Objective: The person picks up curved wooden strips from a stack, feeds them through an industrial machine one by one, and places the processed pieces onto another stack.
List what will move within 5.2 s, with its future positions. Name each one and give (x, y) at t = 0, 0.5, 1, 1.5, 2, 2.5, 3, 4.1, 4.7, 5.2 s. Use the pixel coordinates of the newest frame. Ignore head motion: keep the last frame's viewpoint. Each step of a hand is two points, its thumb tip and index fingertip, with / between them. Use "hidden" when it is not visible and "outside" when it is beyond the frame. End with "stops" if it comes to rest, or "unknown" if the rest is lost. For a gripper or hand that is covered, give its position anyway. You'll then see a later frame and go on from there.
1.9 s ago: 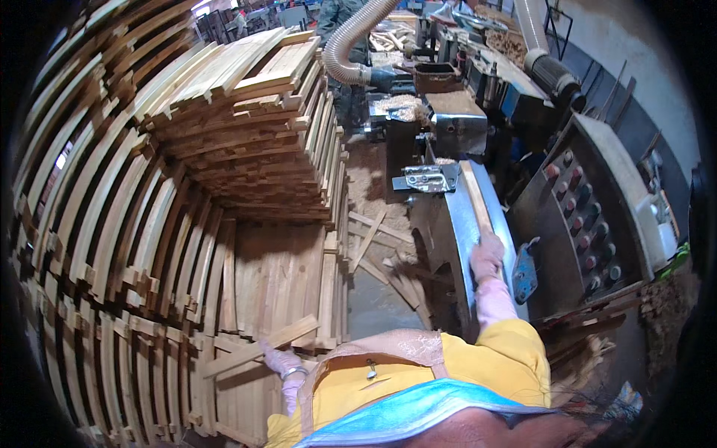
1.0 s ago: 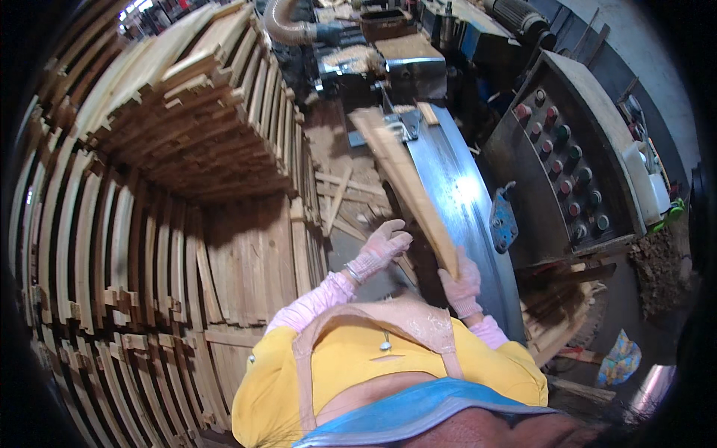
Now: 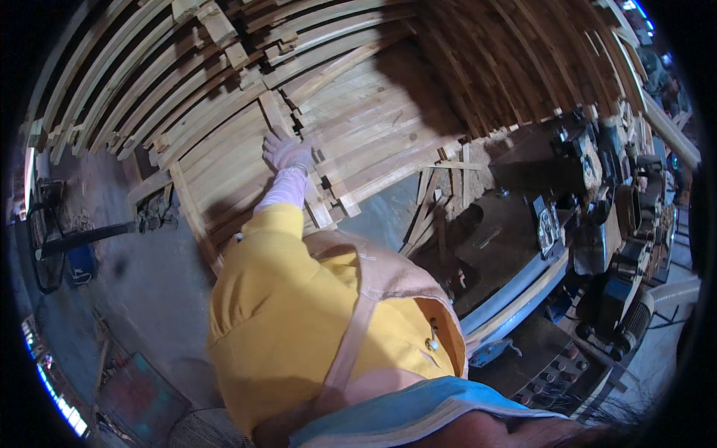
curved wooden strip: (521, 302) (544, 277) (556, 265) hidden hidden hidden hidden hidden hidden hidden
curved wooden strip: (291, 155) (264, 127) (290, 175) (496, 173) (514, 347) (585, 293) (525, 318) hidden hidden hidden
curved wooden strip: hidden hidden (226, 153) (226, 153) (226, 153) (226, 153) (217, 155) (524, 274) (552, 278) hidden
curved wooden strip: hidden hidden hidden hidden hidden hidden hidden (273, 153) (273, 153) (265, 124)
left hand: (311, 141)/(278, 128) (270, 154)/(256, 133) (290, 220)/(277, 199) (460, 168)/(463, 148) (428, 241)/(426, 235) (351, 166)/(345, 147) (266, 151)/(264, 133) (534, 202)/(534, 183) (372, 189)/(369, 191) (278, 157)/(264, 146)
right hand: (467, 336)/(480, 341) (519, 294)/(527, 296) (507, 298)/(516, 297) (428, 255)/(461, 232) (433, 344)/(451, 350) (518, 293)/(531, 304) (455, 338)/(467, 344) (452, 298)/(479, 298) (537, 280)/(540, 285) (405, 222)/(406, 211)

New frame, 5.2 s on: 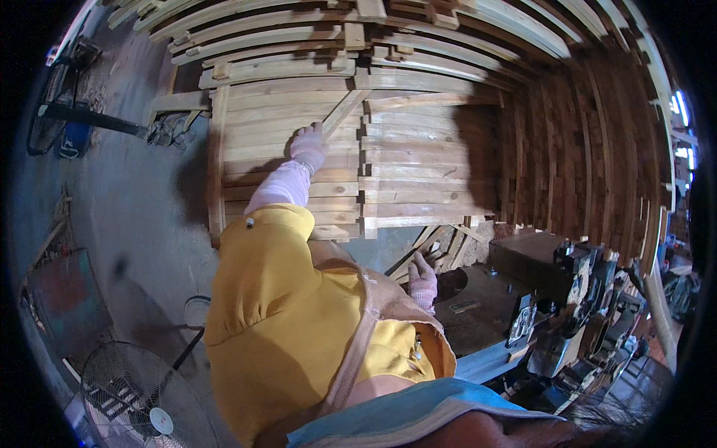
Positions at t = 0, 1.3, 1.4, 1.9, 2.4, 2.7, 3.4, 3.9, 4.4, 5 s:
curved wooden strip: (339, 114) hidden hidden (490, 364) (490, 364) (490, 364) hidden hidden hidden hidden
curved wooden strip: (216, 162) (236, 136) (256, 151) (477, 196) (463, 368) (448, 382) (441, 387) (461, 384) (476, 380) (496, 368)
curved wooden strip: hidden hidden hidden hidden (484, 388) (477, 400) stops
left hand: (327, 147)/(318, 129) (260, 173)/(243, 168) (266, 193)/(250, 183) (404, 208)/(405, 176) (446, 330)/(452, 317) (391, 256)/(387, 253) (387, 264)/(386, 252) (414, 290)/(419, 279) (393, 257)/(391, 245) (393, 261)/(395, 247)
right hand: (411, 265)/(415, 255) (499, 306)/(514, 306) (505, 320)/(517, 322) (486, 299)/(492, 290) (381, 367)/(399, 380) (379, 376)/(395, 388) (328, 395)/(346, 404) (383, 389)/(390, 392) (416, 380)/(413, 382) (454, 363)/(457, 370)

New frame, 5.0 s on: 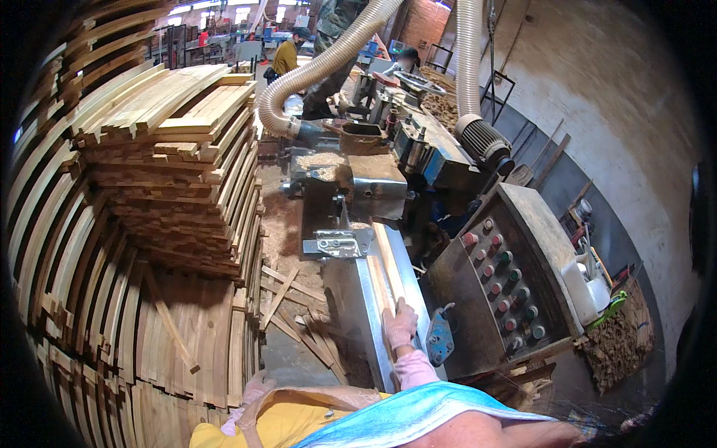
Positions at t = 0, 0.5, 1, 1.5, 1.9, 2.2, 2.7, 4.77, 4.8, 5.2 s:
curved wooden strip: (389, 263) (381, 237) hidden hidden hidden hidden hidden hidden hidden hidden
curved wooden strip: (380, 293) (385, 316) (386, 257) (373, 254) hidden hidden hidden hidden hidden hidden
curved wooden strip: (170, 319) (170, 319) (170, 319) (170, 319) (170, 319) (170, 319) (163, 318) (329, 258) (329, 258) hidden
curved wooden strip: hidden hidden hidden hidden hidden hidden hidden (295, 268) (302, 268) (379, 292)
left hand: (275, 383)/(268, 377) (278, 392)/(271, 387) (268, 384)/(259, 376) (205, 406)/(189, 401) (168, 370)/(150, 371) (144, 365)/(127, 363) (198, 361)/(187, 365) (176, 349)/(160, 351) (160, 348)/(145, 355) (139, 370)/(135, 377)
right hand: (387, 313)/(399, 304) (394, 368)/(402, 358) (395, 296)/(398, 291) (305, 337)/(301, 325) (309, 375)/(307, 365) (293, 400)/(291, 389) (221, 354)/(220, 334) (321, 324)/(326, 316) (331, 325)/(335, 316) (394, 353)/(411, 337)

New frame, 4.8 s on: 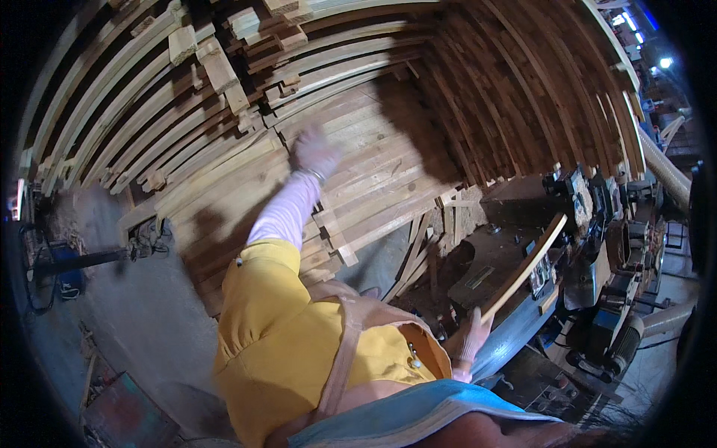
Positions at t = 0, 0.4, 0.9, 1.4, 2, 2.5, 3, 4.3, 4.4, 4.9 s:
curved wooden strip: (523, 269) (512, 331) (535, 315) (543, 311) hidden hidden hidden hidden hidden hidden
curved wooden strip: hidden hidden (368, 121) (391, 209) (417, 227) (508, 308) (503, 338) hidden hidden hidden
curved wooden strip: (213, 174) (213, 174) (213, 174) (213, 174) (213, 174) (246, 168) (282, 209) (557, 330) (566, 317) (508, 337)
left hand: (341, 142)/(315, 126) (287, 125)/(274, 124) (347, 172)/(327, 160) (380, 274)/(381, 277) (229, 177)/(212, 149) (223, 197)/(214, 181) (257, 240)/(240, 220) (456, 268)/(454, 255) (488, 264)/(489, 242) (599, 74)/(616, 57)
right hand: (477, 309)/(482, 304) (462, 363)/(476, 366) (503, 334)/(507, 335) (399, 275)/(412, 255) (398, 301)/(420, 280) (445, 352)/(473, 351) (454, 370)/(466, 371) (500, 345)/(511, 355) (516, 334)/(526, 342) (452, 364)/(461, 365)

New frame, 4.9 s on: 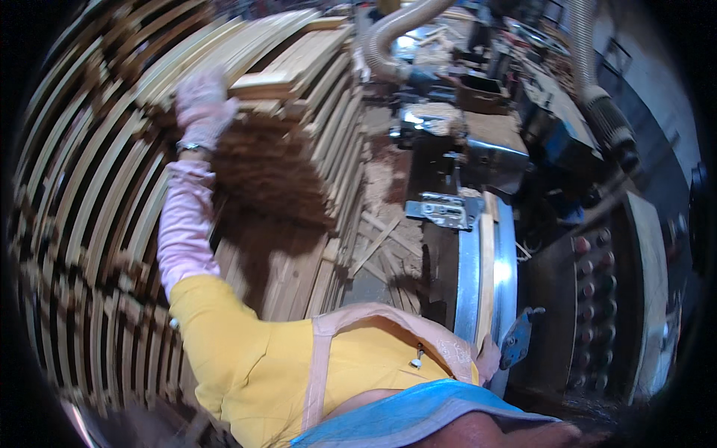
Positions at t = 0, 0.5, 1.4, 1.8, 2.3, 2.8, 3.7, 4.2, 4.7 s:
curved wooden strip: (485, 280) (491, 226) hidden hidden hidden hidden hidden hidden hidden
curved wooden strip: (255, 43) (284, 46) (498, 267) (496, 203) (489, 265) (493, 234) hidden hidden hidden
curved wooden strip: hidden (238, 54) (238, 54) (238, 54) (232, 53) (286, 82) (512, 197) (489, 267) (490, 228)
curved wooden strip: (263, 80) (263, 80) (263, 80) (263, 80) (263, 80) (263, 80) (263, 80) (242, 85) (283, 139)
left hand: (229, 96)/(218, 71) (237, 108)/(222, 90) (371, 312)/(376, 290) (375, 242)/(377, 217) (206, 91)/(201, 70) (291, 145)/(265, 123) (379, 222)/(383, 193) (279, 105)/(270, 68) (379, 183)/(348, 139)
right hand: (474, 348)/(485, 339) (491, 259)/(495, 259) (475, 338)/(492, 328) (483, 274)/(501, 260) (482, 327)/(494, 322) (462, 231)/(473, 215) (493, 268)/(516, 260) (475, 355)/(494, 345) (485, 268)/(495, 258)

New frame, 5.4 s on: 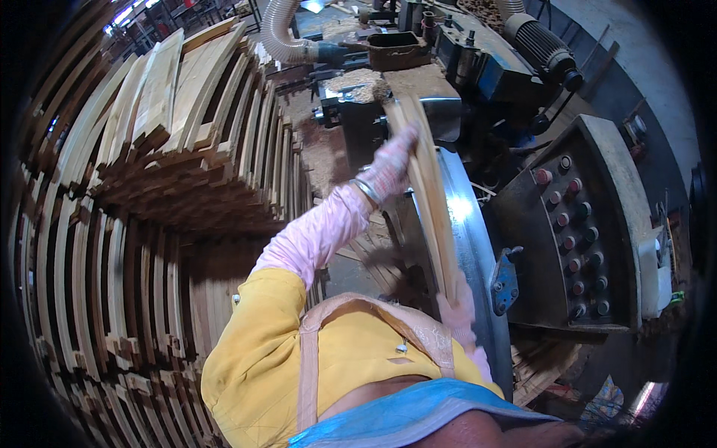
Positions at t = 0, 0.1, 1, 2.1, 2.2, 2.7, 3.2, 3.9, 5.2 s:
curved wooden strip: (431, 202) (455, 234) (460, 248) (436, 156) (436, 156) hidden hidden hidden hidden
curved wooden strip: (159, 84) (159, 84) (165, 70) (455, 249) (460, 244) (441, 152) (456, 232) (439, 177) hidden
curved wooden strip: hidden hidden hidden (152, 91) (152, 91) (152, 91) (158, 104) (388, 141) (455, 233)
curved wooden strip: hidden hidden hidden (131, 103) (131, 103) (131, 103) (131, 103) (131, 103) (141, 90)
left hand: (412, 123)/(420, 136) (429, 157)/(425, 162) (168, 101)/(160, 93) (406, 271)/(405, 245) (390, 267)/(388, 243) (222, 82)/(205, 60) (148, 96)/(142, 92) (410, 195)/(394, 158) (145, 119)/(132, 117)
right hand: (439, 298)/(461, 274) (453, 330)/(474, 312) (467, 324)/(482, 310) (458, 325)/(477, 307) (462, 322)/(480, 304) (453, 224)/(468, 210) (467, 300)/(481, 287) (396, 226)/(413, 192) (469, 324)/(482, 309)

